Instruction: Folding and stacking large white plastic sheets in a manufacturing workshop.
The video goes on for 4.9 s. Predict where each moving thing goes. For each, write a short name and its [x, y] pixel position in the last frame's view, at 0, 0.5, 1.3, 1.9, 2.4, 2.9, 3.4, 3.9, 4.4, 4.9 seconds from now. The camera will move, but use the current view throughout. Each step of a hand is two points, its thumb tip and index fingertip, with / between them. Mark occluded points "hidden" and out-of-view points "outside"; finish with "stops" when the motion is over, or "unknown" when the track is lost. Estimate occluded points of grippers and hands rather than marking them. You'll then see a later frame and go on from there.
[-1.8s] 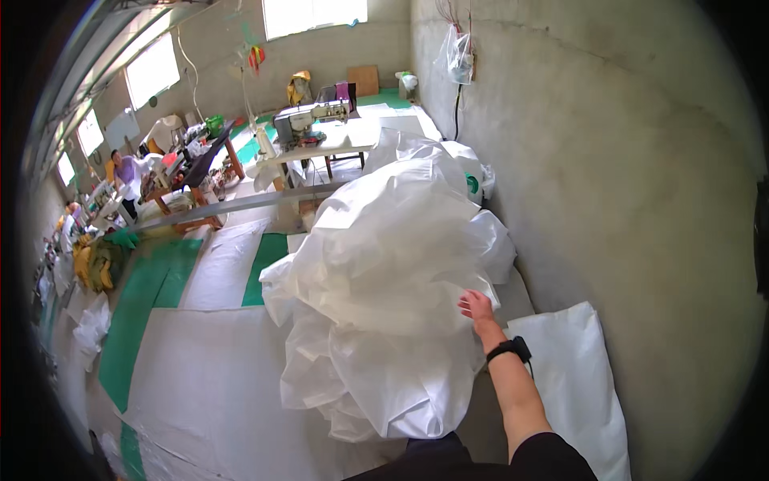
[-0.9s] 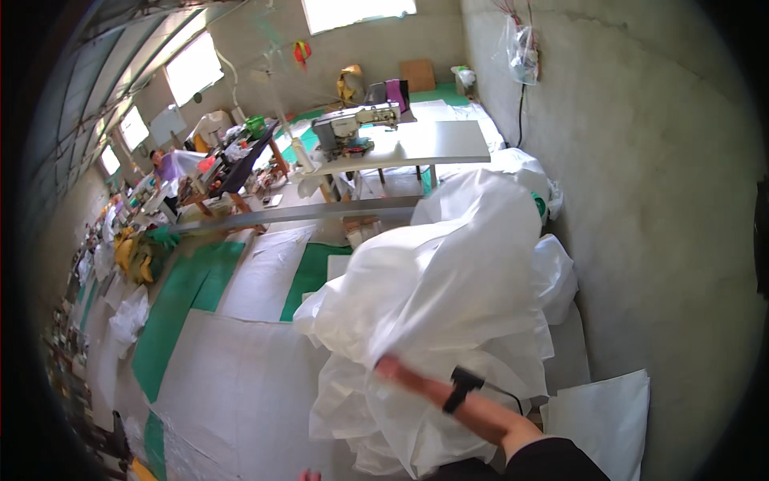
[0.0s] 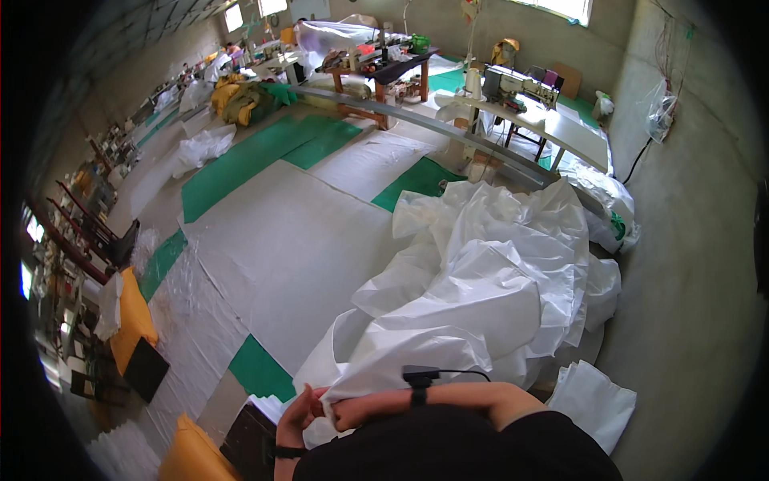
large white plastic sheet: [433, 331] [407, 330] [317, 384] [264, 404] [291, 380] [273, 312] [235, 346] [213, 391] [197, 385] [191, 353]
left hand: [319, 389]/[336, 393] [247, 413]/[245, 411] [241, 381]/[224, 368] [187, 362]/[183, 359] [211, 343]/[213, 341] [128, 231]/[135, 237] [88, 380]/[91, 379] unknown
right hand: [332, 426]/[324, 425] [496, 314]/[506, 291] [236, 357]/[233, 349] [229, 377]/[226, 362] [250, 374]/[248, 368] [285, 397]/[296, 397] [290, 234]/[298, 221] [323, 218]/[317, 216] [360, 155]/[353, 158] [243, 256]/[253, 257]

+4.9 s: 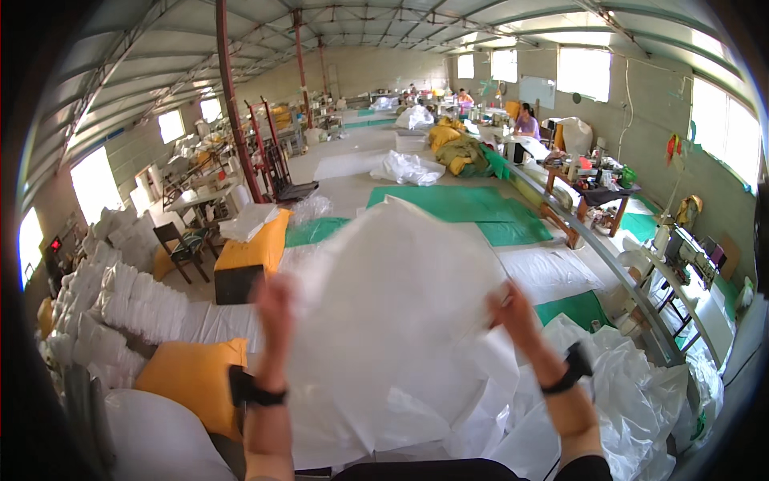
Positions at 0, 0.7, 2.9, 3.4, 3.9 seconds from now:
large white plastic sheet: [390, 331] [418, 388] [275, 366] [213, 353] [361, 342]
left hand: [287, 282]/[289, 291] [422, 426]/[424, 414] [45, 267]/[44, 243] unknown
right hand: [488, 294]/[494, 300] [431, 410]/[418, 414] [462, 324]/[456, 331] [386, 309]/[388, 313] [503, 222]/[507, 225]

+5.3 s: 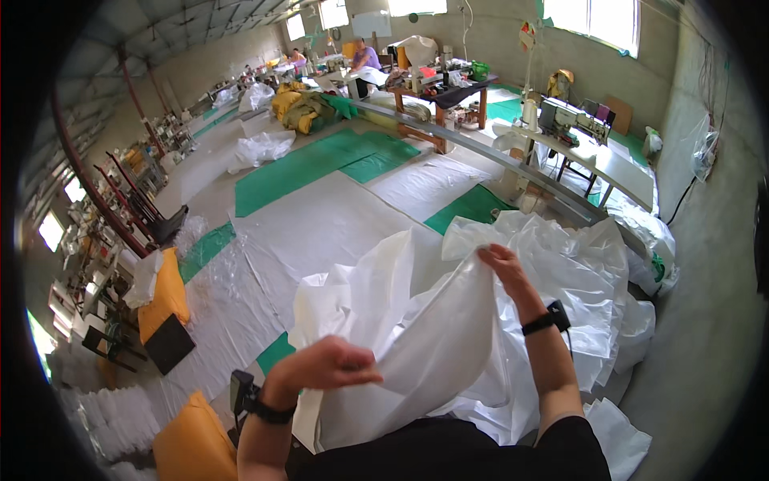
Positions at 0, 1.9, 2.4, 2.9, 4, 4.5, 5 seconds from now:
large white plastic sheet: [402, 343] [331, 366] [296, 393] [311, 411] [262, 327] [222, 304] [332, 351]
right hand: [485, 252]/[481, 250] [508, 295]/[504, 248] [416, 301]/[417, 302] [479, 233]/[466, 234] [378, 144]/[377, 137] [406, 277]/[389, 280] [398, 240]/[392, 233]

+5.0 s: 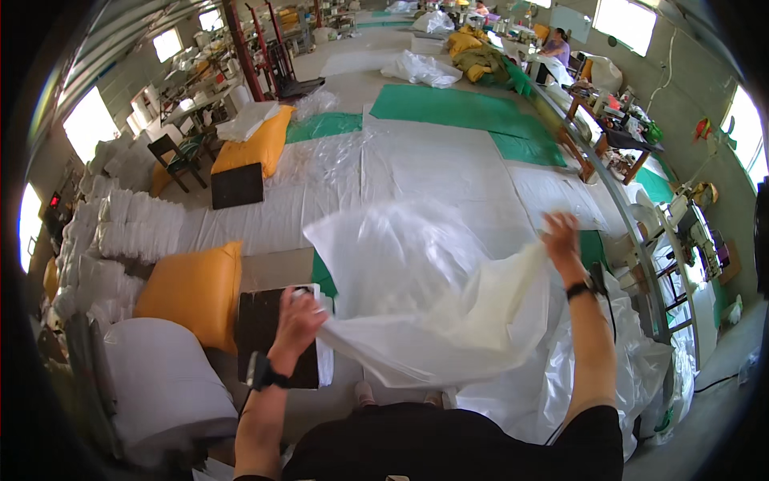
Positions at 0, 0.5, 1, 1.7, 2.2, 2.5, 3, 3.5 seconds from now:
large white plastic sheet: [427, 301] [467, 337] [450, 331] [420, 323] [429, 329] [456, 346] [457, 350] [476, 346]
left hand: [317, 322]/[319, 322] [371, 314]/[372, 315] [356, 321]/[359, 317] [319, 328]/[322, 322] [327, 337]/[330, 330] [410, 329]/[417, 325] [441, 335]/[435, 283] [505, 352]/[504, 344]
right hand: [541, 240]/[540, 230] [411, 320]/[409, 316] [508, 343]/[498, 342] [507, 337]/[503, 329] [534, 303]/[533, 301] [452, 339]/[462, 290] [485, 319]/[487, 310] [517, 351]/[532, 319]

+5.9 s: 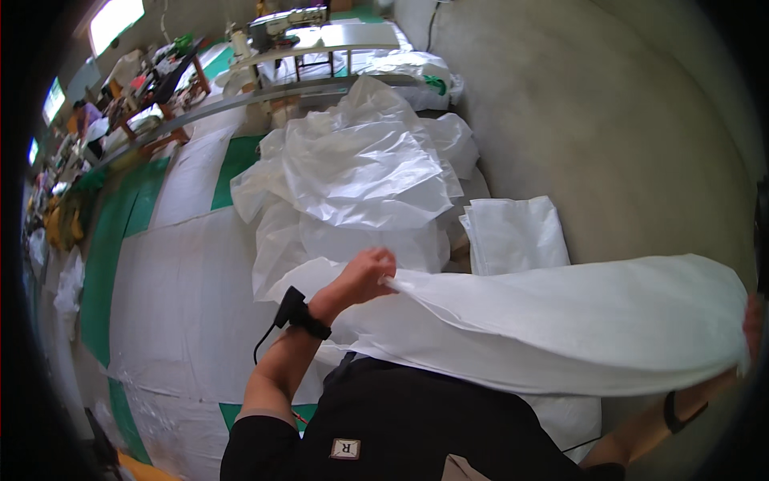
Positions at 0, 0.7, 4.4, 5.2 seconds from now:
large white plastic sheet: [541, 325] [539, 282] [536, 286] [453, 103]
left hand: [390, 286]/[391, 275] [395, 351]/[390, 317] [390, 282]/[385, 273] [132, 246]/[112, 237]

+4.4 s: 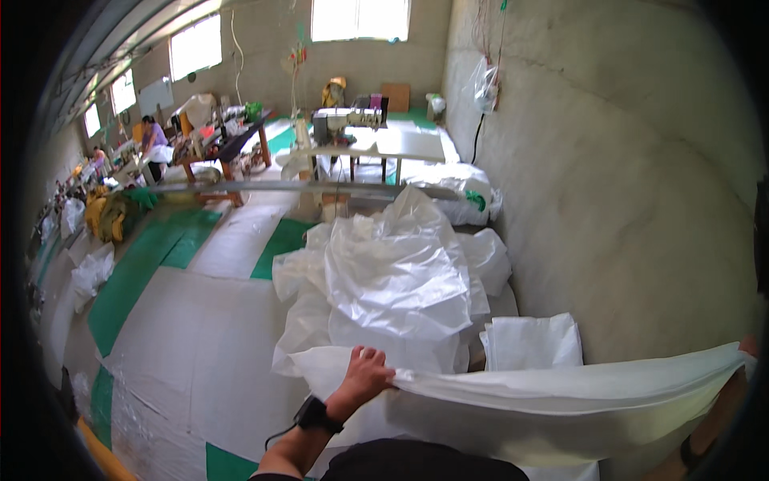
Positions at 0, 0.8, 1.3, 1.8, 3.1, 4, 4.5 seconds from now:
large white plastic sheet: [529, 403] [454, 244] [504, 378] [658, 395] [540, 456] [543, 419] [554, 405]
left hand: [391, 386]/[388, 378] [172, 291]/[155, 274] [309, 362]/[309, 356] unknown

